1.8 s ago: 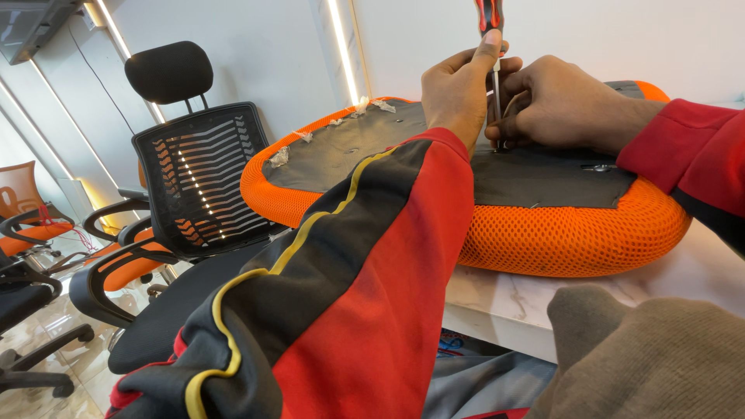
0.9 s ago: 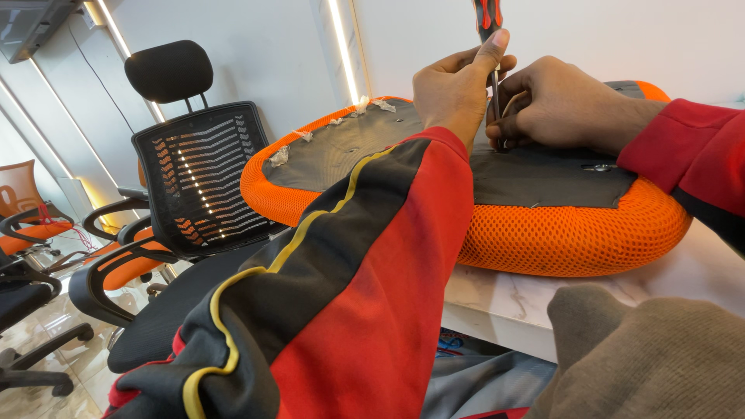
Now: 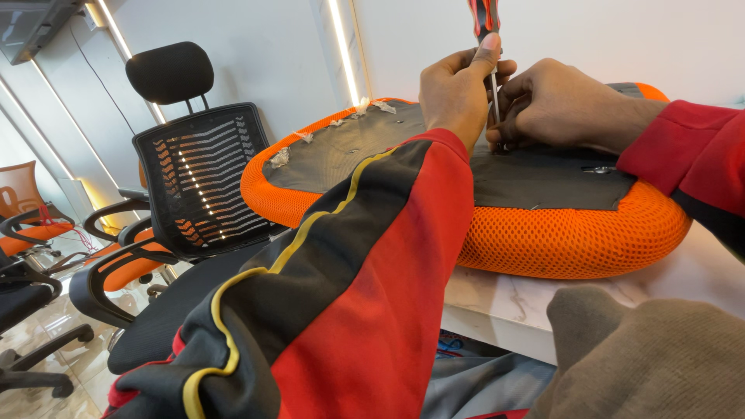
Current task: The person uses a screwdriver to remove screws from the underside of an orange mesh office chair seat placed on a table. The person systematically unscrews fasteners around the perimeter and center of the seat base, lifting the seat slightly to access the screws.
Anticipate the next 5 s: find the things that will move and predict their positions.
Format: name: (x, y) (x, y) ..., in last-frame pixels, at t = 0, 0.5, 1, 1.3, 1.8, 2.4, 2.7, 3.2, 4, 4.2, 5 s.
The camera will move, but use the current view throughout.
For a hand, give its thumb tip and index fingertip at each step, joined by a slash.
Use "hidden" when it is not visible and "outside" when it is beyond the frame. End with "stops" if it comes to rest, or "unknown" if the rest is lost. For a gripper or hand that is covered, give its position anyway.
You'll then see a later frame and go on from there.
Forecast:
red and black screwdriver: (488, 42) (490, 40) (488, 44) (492, 65) (500, 67) (520, 61) (546, 59) (570, 54) (518, 62) (515, 62) (510, 68)
left hand: (494, 36)/(499, 55) (486, 41)/(502, 57) (491, 39)/(512, 62) (529, 68)/(494, 76) (515, 87)/(505, 75) (530, 91)/(526, 69) (542, 118)/(542, 86) (552, 133)/(549, 110) (542, 137)/(537, 115) (543, 137)/(536, 115) (535, 144)/(532, 123)
right hand: (498, 136)/(502, 126) (501, 136)/(504, 129) (501, 143)/(504, 134) (520, 137)/(508, 139) (524, 142)/(502, 136) (519, 137)/(512, 132) (531, 130)/(530, 129) (561, 132)/(565, 135) (507, 131)/(518, 138) (511, 131)/(520, 138) (502, 134)/(516, 142)

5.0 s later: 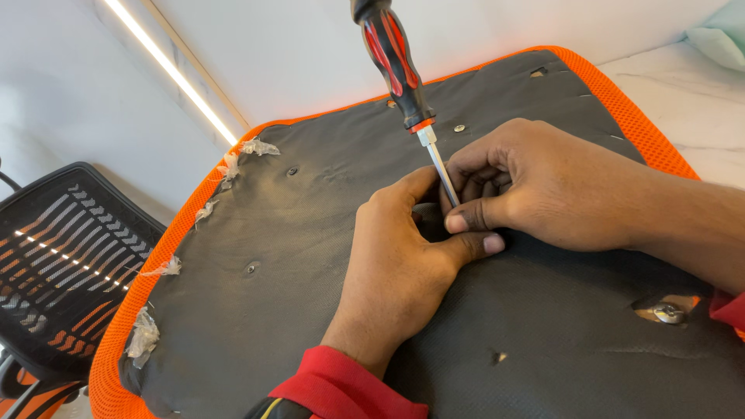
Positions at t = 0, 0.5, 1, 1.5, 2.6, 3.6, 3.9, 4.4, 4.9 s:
red and black screwdriver: (416, 111) (410, 116) (413, 115) (422, 111) (515, 75) (582, 68) (567, 54) (490, 56) (538, 53)
orange mesh chair seat: (448, 258) (448, 258) (448, 258) (448, 258) (448, 258) (403, 267) (412, 267) (396, 285) (398, 278)
left hand: (499, 243)/(480, 197) (496, 245)/(475, 199) (489, 237)/(470, 186) (496, 245)/(464, 189) (505, 252)/(466, 181) (477, 259)/(466, 221) (547, 282)/(479, 215) (492, 257)/(491, 222) (489, 264)/(488, 229)
right hand: (439, 226)/(464, 231) (439, 230)/(459, 227) (436, 225)/(451, 221) (448, 224)/(455, 226) (498, 186)/(496, 180) (519, 178)/(519, 185) (544, 166)/(542, 165) (483, 167)/(481, 161) (511, 163)/(508, 156)

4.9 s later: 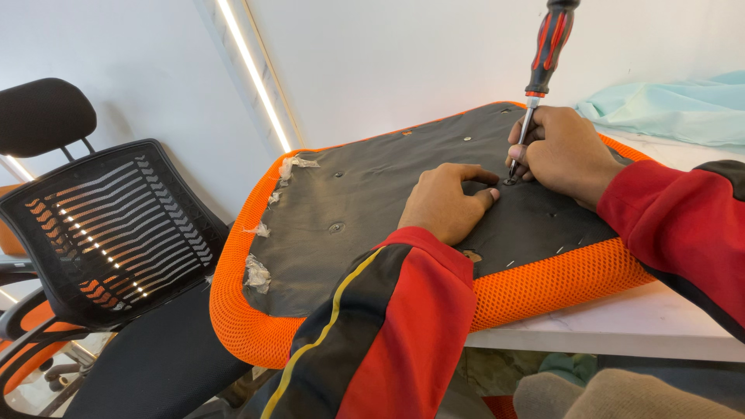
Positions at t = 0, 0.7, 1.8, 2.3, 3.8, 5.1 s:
red and black screwdriver: (538, 81) (526, 89) (521, 89) (528, 95) (518, 101) (496, 95)
orange mesh chair seat: (431, 212) (442, 209) (446, 204) stops
left hand: (494, 196)/(496, 182) (522, 212)/(504, 174) (548, 227)/(525, 173) (545, 226)/(516, 179) stops
right hand: (515, 148)/(514, 144) (509, 162)/(509, 159) (501, 133)/(502, 143) (517, 41)/(523, 57) (486, 56)/(520, 73) (497, 139)/(496, 138)

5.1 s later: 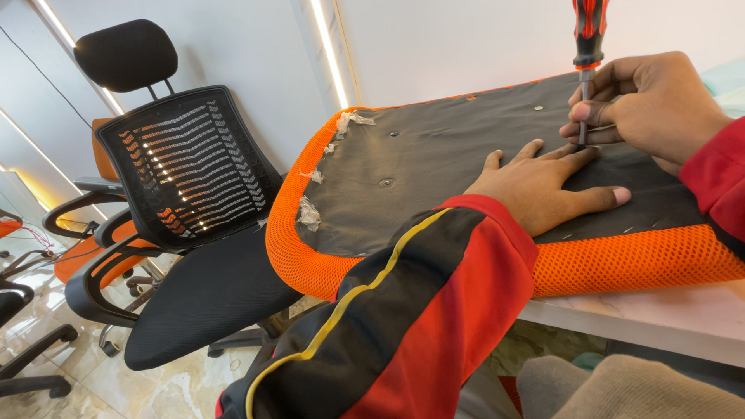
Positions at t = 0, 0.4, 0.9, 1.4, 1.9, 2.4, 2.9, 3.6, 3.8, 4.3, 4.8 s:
red and black screwdriver: (588, 54) (594, 51) (587, 52) (603, 48) (600, 48) (595, 49) (597, 48) (600, 49) (605, 46) stops

